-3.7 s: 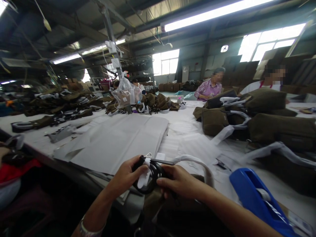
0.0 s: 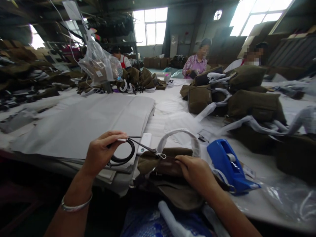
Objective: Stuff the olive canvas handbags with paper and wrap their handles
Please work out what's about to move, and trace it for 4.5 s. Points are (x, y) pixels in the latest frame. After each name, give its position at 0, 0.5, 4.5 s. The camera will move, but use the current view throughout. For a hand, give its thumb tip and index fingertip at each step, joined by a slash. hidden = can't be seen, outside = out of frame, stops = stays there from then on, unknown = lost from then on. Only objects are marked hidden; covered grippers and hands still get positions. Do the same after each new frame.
coiled black strap: (122, 151) (153, 146) (153, 146)
olive canvas handbag: (170, 178) (169, 170) (185, 172)
left hand: (125, 141)/(128, 139) (143, 129)/(143, 125) (124, 146)/(120, 140)
right hand: (178, 162)/(174, 160) (177, 152)/(174, 150) (145, 222)/(140, 221)

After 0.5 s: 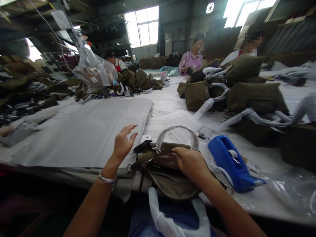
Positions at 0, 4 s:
olive canvas handbag: (168, 172) (184, 174)
left hand: (139, 133)/(139, 129) (123, 151)/(119, 145)
right hand: (175, 154)/(172, 152) (145, 231)/(141, 229)

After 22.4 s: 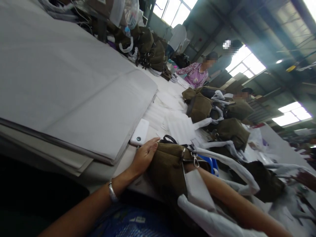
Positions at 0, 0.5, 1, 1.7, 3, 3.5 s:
olive canvas handbag: (170, 172) (170, 171) (216, 197) (258, 215) (239, 199) (217, 193)
white stuffing paper sheet: hidden hidden outside outside (238, 202) (218, 193)
left hand: (157, 143)/(161, 139) (162, 152)/(162, 143) (207, 176)/(212, 167) outside/(286, 220) (222, 181)/(236, 165) (227, 197)/(245, 205)

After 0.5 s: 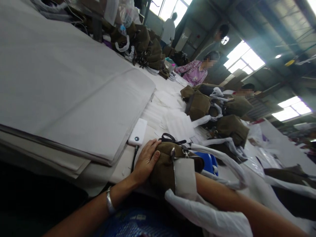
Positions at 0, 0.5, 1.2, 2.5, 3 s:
olive canvas handbag: (169, 170) (213, 196) (257, 213) (237, 198) (215, 191)
white stuffing paper sheet: hidden outside outside (237, 199) (216, 191)
left hand: (160, 152)/(161, 142) (204, 175)/(209, 166) outside/(286, 216) (221, 179)/(235, 162) (226, 195)/(244, 202)

